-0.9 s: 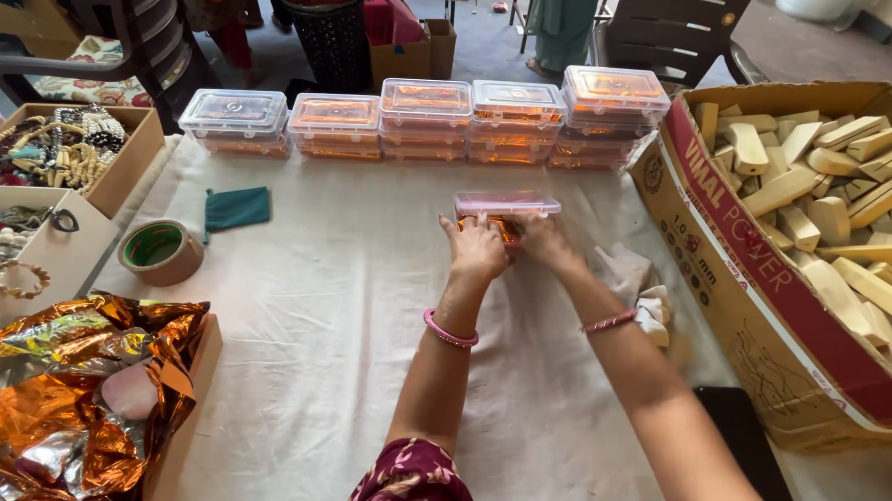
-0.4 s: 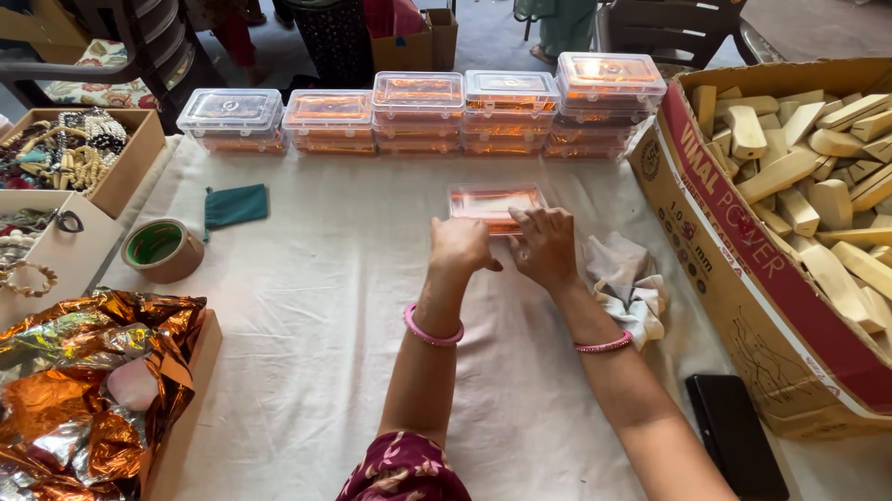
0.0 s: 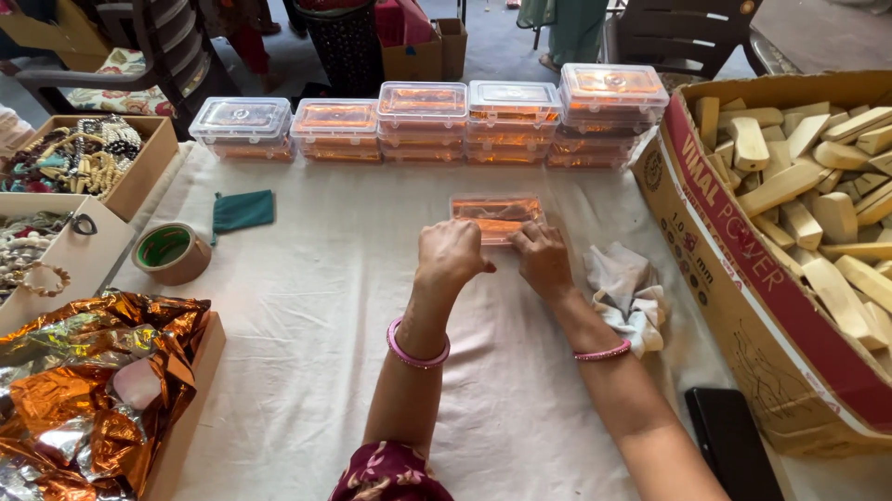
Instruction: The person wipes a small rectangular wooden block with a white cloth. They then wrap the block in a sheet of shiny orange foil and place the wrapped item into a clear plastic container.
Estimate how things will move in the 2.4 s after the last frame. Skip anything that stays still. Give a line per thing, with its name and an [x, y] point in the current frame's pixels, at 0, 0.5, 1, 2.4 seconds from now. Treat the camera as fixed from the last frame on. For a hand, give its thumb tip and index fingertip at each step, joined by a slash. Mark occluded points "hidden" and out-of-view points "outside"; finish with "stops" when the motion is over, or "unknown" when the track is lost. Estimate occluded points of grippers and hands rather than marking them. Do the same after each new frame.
clear plastic container with orange foil-wrapped contents: [498, 220] [499, 207] [357, 148] [331, 109]
left hand: [493, 272]/[468, 250] [478, 222]/[472, 228] [337, 158]/[309, 186] [370, 125]/[332, 130]
right hand: [516, 243]/[511, 236] [518, 242]/[508, 231] [503, 262]/[505, 237] [510, 251]/[514, 243]

